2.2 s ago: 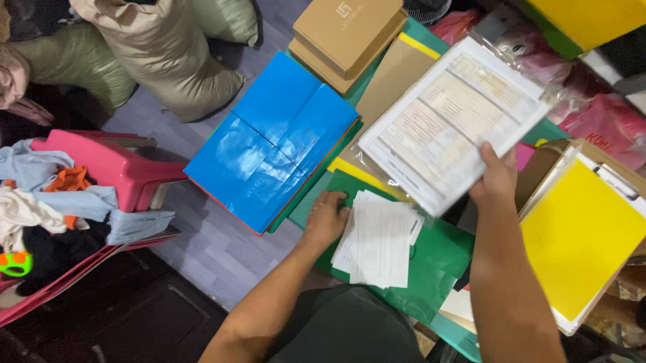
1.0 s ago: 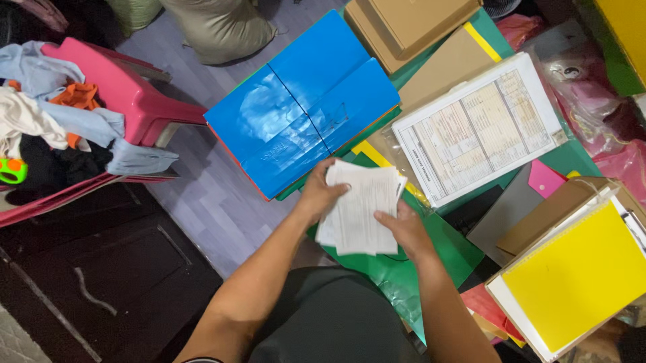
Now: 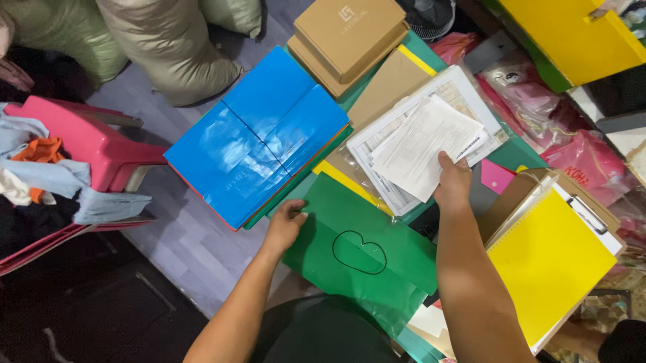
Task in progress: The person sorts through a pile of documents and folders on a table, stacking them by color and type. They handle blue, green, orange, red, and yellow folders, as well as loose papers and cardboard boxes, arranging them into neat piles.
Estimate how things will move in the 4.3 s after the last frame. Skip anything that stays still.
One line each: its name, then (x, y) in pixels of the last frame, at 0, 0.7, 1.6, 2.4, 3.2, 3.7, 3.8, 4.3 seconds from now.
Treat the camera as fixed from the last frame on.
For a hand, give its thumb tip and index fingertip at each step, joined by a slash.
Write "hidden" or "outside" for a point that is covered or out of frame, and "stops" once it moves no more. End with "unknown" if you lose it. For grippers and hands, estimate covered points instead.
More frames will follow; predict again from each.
green folder with black elastic cord: (361, 250) (356, 263) (336, 293) (332, 282) (321, 342) (229, 322) (240, 305) (309, 264)
left hand: (306, 214)/(303, 202) (298, 221)/(289, 214) (280, 198)/(279, 193) (306, 216)/(306, 214) (252, 183)/(253, 186) (291, 214)/(319, 208) (299, 227)/(331, 220) (247, 199)/(272, 196)
right hand: (441, 153)/(446, 144) (393, 233)/(405, 219) (377, 256)/(377, 232) (388, 235)/(395, 207) (429, 288)/(434, 265) (374, 297)/(405, 213) (377, 285)/(415, 199) (431, 205)/(411, 196)

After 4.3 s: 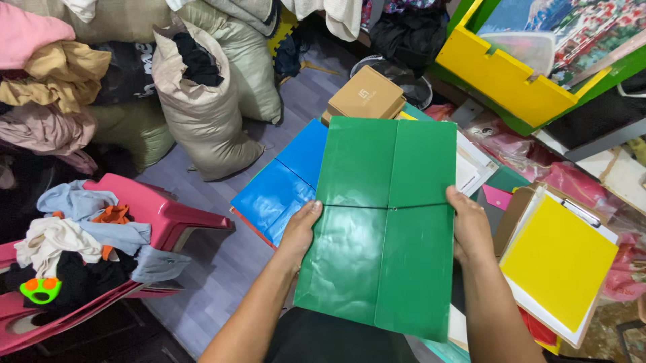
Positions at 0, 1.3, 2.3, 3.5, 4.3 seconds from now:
plastic-wrapped stack of printed forms: (468, 164) (468, 164) (468, 164) (443, 171) (442, 180)
bunch of small white papers: (440, 171) (440, 171) (440, 171) (442, 177) (442, 188)
green folder with black elastic cord: (382, 224) (318, 181) (315, 183) (317, 176) (317, 176)
left hand: (319, 204)/(333, 205) (286, 160)/(287, 153) (282, 171)/(282, 163) (392, 193)/(384, 174) (405, 227)/(408, 211)
right hand: (452, 191)/(435, 191) (340, 209)/(342, 210) (335, 218)/(349, 215) (442, 220)/(454, 222) (450, 243)/(457, 236)

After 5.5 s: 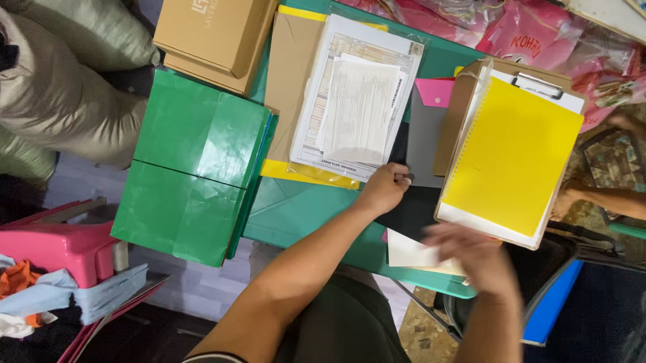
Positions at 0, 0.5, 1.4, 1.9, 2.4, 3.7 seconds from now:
plastic-wrapped stack of printed forms: (355, 101) (355, 101) (353, 98) (341, 128) (392, 132) (511, 142)
bunch of small white papers: (360, 111) (360, 111) (355, 108) (346, 134) (390, 149) (520, 144)
left hand: (409, 180)/(406, 172) (385, 162)/(375, 141) (315, 126)/(297, 115) (308, 153)/(303, 129) (343, 180)/(335, 144) (310, 177)/(302, 148)
right hand: (456, 236)/(442, 232) (530, 177)/(536, 169) (374, 145)/(384, 132) (374, 147)/(386, 142) (430, 164)/(442, 154) (384, 169)/(383, 157)

